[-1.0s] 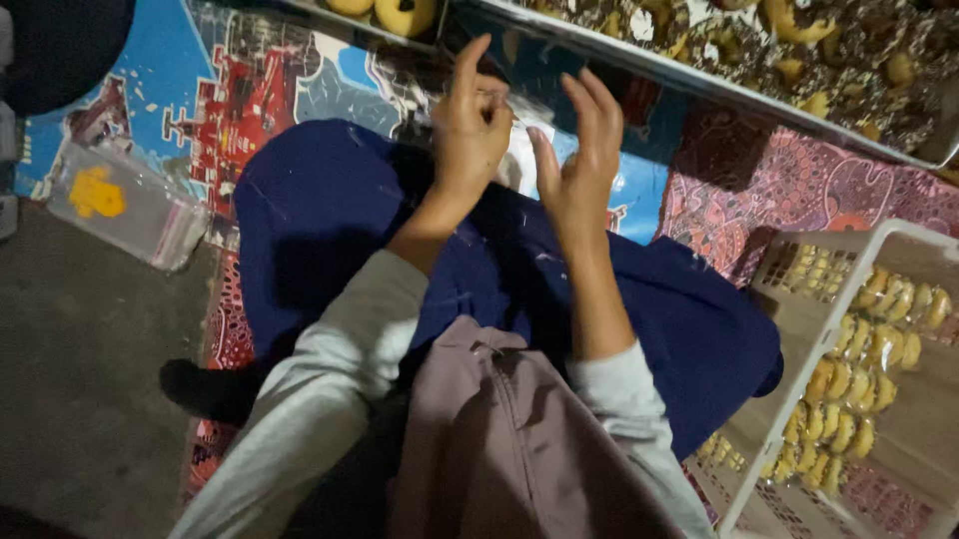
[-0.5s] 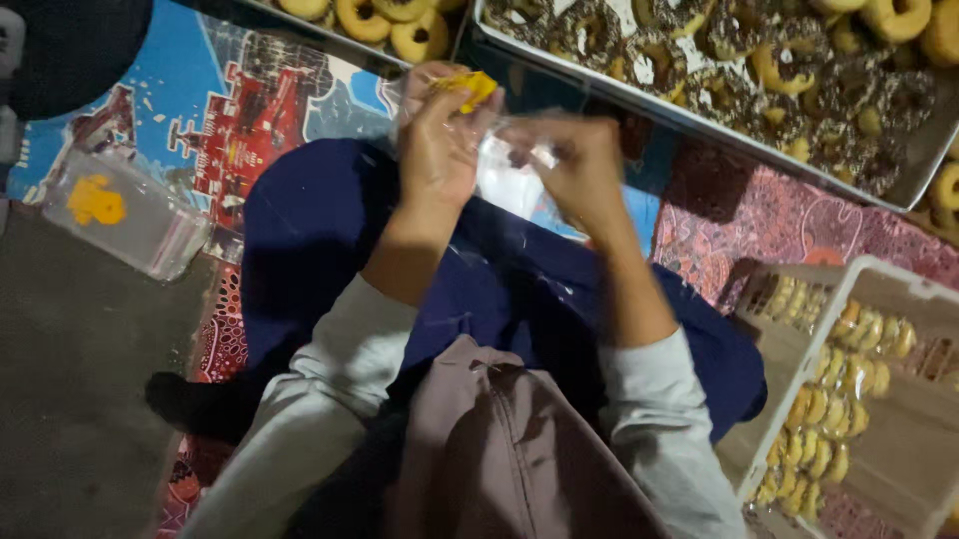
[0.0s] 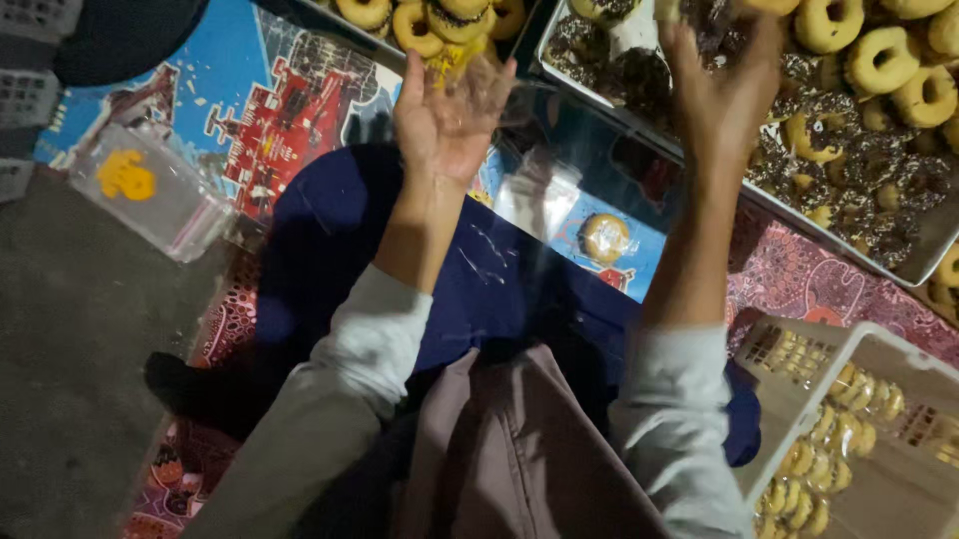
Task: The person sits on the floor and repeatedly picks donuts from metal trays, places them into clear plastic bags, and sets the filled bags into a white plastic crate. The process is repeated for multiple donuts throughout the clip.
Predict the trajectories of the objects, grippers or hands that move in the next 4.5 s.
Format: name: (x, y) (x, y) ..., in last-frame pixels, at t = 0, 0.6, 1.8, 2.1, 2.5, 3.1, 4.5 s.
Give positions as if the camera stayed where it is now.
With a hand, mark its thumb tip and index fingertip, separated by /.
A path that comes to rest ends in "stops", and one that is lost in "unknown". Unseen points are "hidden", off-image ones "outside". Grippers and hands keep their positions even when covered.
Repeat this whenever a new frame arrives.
clear plastic bag with yellow logo: (465, 75) (544, 121) (419, 259) (402, 241) (415, 241) (443, 209) (657, 247)
chocolate-topped donut: hidden (546, 128) (421, 264) (401, 241) (416, 238) (441, 211) (658, 248)
left hand: (408, 49)/(444, 35) (541, 215)/(506, 116) (411, 226)/(419, 218) (374, 199)/(393, 194) (361, 207)/(358, 186) (420, 198)/(406, 221) (555, 155)/(540, 121)
right hand: (668, 41)/(721, 5) (540, 153)/(586, 91) (458, 192)/(443, 145) (457, 221)/(462, 212) (427, 221)/(425, 191) (485, 203)/(487, 215) (562, 183)/(576, 147)

